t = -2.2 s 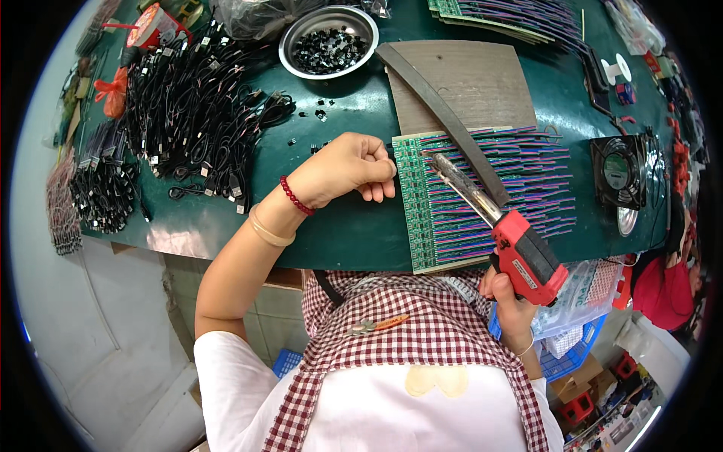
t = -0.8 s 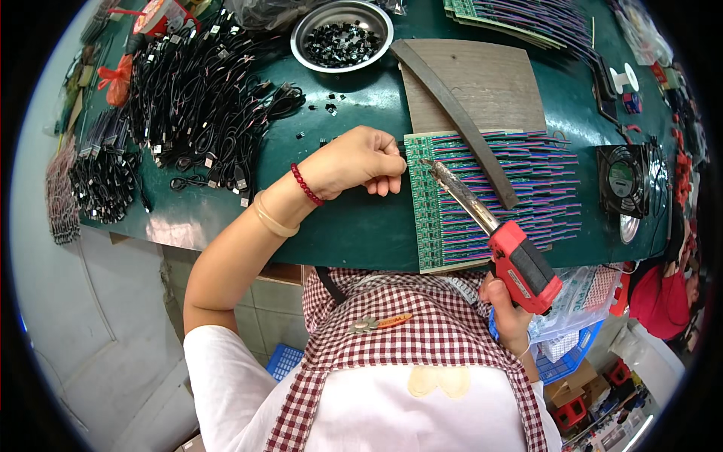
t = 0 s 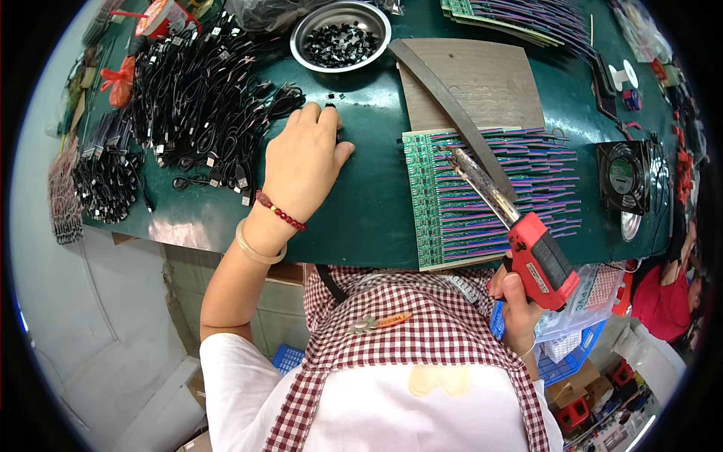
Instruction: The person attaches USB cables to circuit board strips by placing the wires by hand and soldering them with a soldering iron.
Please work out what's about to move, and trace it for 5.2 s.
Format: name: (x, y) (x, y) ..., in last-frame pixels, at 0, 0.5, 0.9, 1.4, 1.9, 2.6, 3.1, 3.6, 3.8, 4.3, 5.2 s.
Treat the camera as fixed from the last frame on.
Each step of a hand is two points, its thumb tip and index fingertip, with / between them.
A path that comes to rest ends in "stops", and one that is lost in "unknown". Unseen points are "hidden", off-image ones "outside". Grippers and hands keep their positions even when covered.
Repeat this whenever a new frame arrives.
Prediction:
red soldering gun: (529, 237) (546, 232) (499, 212) (485, 224) (527, 235) (498, 243) (496, 243) (511, 250) (501, 243) (519, 241) (494, 211)
small black component: hidden hidden (453, 278) (445, 276) (403, 176) (405, 169) (404, 169) (403, 170) (404, 171) (403, 160) (403, 160)
left hand: (350, 148)/(339, 135) (342, 153)/(340, 149) (451, 283)/(441, 268) (437, 278)/(436, 272) (401, 173)/(393, 180) (404, 174)/(393, 176) (404, 174)/(393, 176) (405, 174)/(393, 177) (406, 173)/(393, 176) (387, 173)/(377, 167) (408, 223)/(407, 228)
right hand: (503, 277)/(509, 249) (521, 275)/(525, 244) (458, 277)/(466, 259) (453, 277)/(462, 259) (502, 279)/(507, 254) (477, 285)/(483, 272) (474, 287)/(481, 273) (482, 292)/(489, 280) (477, 287)/(484, 275) (491, 284)/(495, 274) (461, 275)/(478, 240)

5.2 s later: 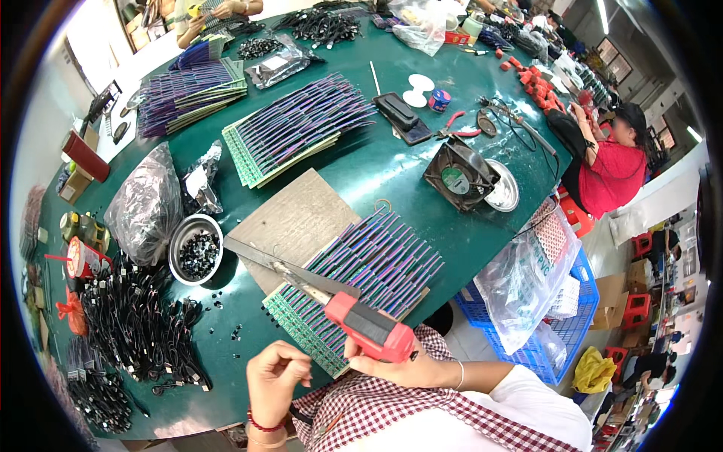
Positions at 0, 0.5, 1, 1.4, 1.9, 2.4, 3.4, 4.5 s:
red soldering gun: (348, 312) (340, 310) (351, 308) (396, 315) (391, 328) (397, 334) (404, 323) (408, 307)
small black component: hidden (331, 366) (317, 365) (283, 329) (283, 328) (283, 329) (282, 329) (276, 326)
left hand: (299, 355)/(301, 358) (338, 367)/(334, 366) (320, 363)/(318, 362) (290, 327)/(290, 334) (291, 325)/(288, 333) (292, 326)/(288, 333) (293, 325)/(288, 332) (249, 333)/(246, 333)
right hand: (354, 367)/(350, 337) (343, 373)/(338, 342) (355, 362)/(353, 340) (402, 356)/(402, 350) (396, 365)/(396, 350) (400, 371)/(402, 355) (404, 365)/(405, 351) (408, 348)/(399, 323)

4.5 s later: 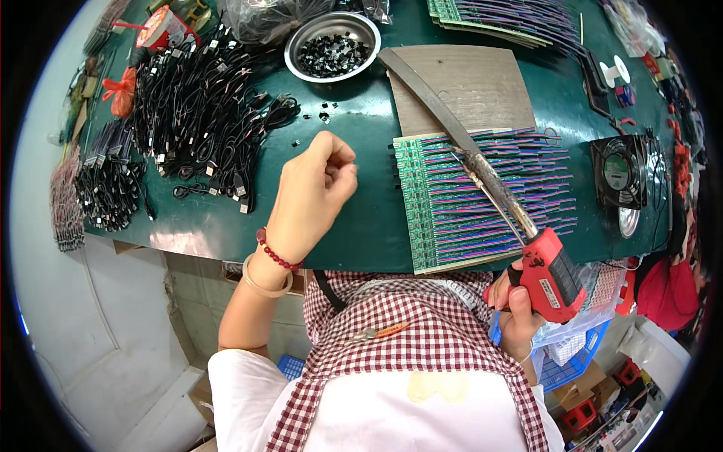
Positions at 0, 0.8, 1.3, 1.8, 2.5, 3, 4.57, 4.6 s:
red soldering gun: (541, 249) (483, 227) (472, 228) (518, 252) (496, 264) (489, 270) (461, 220) (461, 220)
small black component: hidden (442, 280) (434, 275) (400, 200) (400, 195) (401, 196) hidden hidden
left hand: (347, 168)/(344, 166) (438, 277)/(439, 255) (423, 279)/(425, 272) (398, 198)/(389, 204) (401, 197)/(390, 201) (400, 198)/(389, 203) (430, 269)/(420, 264) (430, 271)/(420, 267)
right hand: (515, 290)/(516, 258) (447, 287)/(453, 263) (439, 284)/(454, 252) (499, 297)/(501, 264) (475, 303)/(479, 292) (470, 308)/(477, 295) (442, 284)/(468, 233) (442, 284)/(469, 233)

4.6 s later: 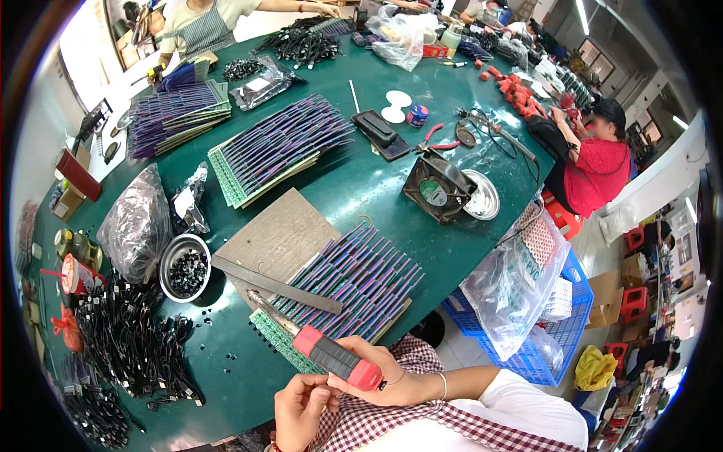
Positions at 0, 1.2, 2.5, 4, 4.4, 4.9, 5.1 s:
red soldering gun: (316, 345) (392, 344) (402, 341) (358, 336) (399, 344) (397, 353) (398, 355)
small black component: (329, 383) (285, 354) (284, 356) (282, 357) hidden hidden hidden
small black component: hidden hidden hidden (316, 387) (290, 361) stops
left hand: (324, 386)/(319, 387) (287, 355)/(285, 363) (287, 356)/(285, 364) (316, 386)/(315, 387) (293, 360)/(292, 368) stops
right hand: (336, 389)/(328, 349) (401, 379)/(401, 371) (406, 379)/(405, 371) (363, 391)/(360, 369) (405, 381)/(405, 374) (405, 388)/(406, 377) (404, 390)/(405, 379)

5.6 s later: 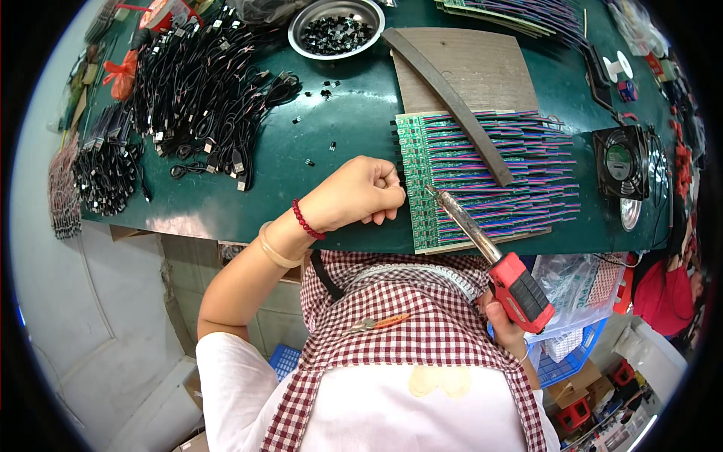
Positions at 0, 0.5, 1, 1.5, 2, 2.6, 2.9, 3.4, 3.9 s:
red soldering gun: (508, 271) (529, 261) (545, 255) (505, 225) (481, 223) (518, 248) (507, 269) (493, 273) (509, 275)
small black component: hidden hidden hidden (454, 275) (445, 269) (406, 208) stops
left hand: (402, 197)/(393, 201) (334, 149)/(326, 140) (345, 143)/(341, 142) (449, 274)/(450, 268) (436, 275)/(438, 262) (405, 206)/(394, 212) stops
right hand: (479, 307)/(483, 300) (500, 298)/(507, 263) (519, 294)/(519, 258) (462, 278)/(473, 251) (446, 277)/(465, 242) (494, 292)/(493, 280) (483, 308)/(487, 299) (474, 311)/(481, 302) (486, 311)/(487, 305)

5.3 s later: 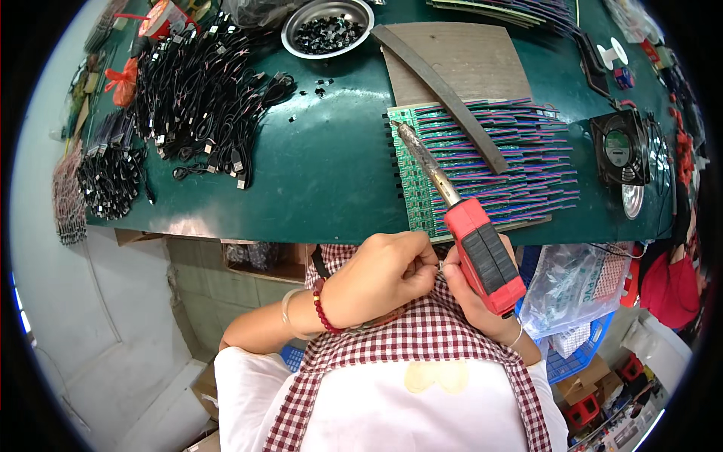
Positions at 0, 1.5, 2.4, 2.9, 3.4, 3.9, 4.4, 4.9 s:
red soldering gun: (469, 224) (495, 279) (505, 256) (440, 218) (472, 213) (507, 275) (497, 280) (494, 284)
small black component: (439, 267) (405, 205) hidden hidden hidden hidden hidden hidden
small black component: hidden hidden hidden hidden (431, 259) (403, 215) stops
left hand: (427, 268)/(425, 262) (401, 207)/(393, 211) (296, 130)/(288, 131) (427, 261)/(423, 247) (420, 260)/(413, 256) (401, 219)/(394, 225) stops
right hand: (447, 273)/(466, 239) (477, 310)/(486, 301) (483, 291)/(490, 279) (434, 284)/(451, 230) (449, 269)/(467, 234) (486, 309)/(489, 303) (475, 314)/(483, 306) (474, 318)/(485, 309)

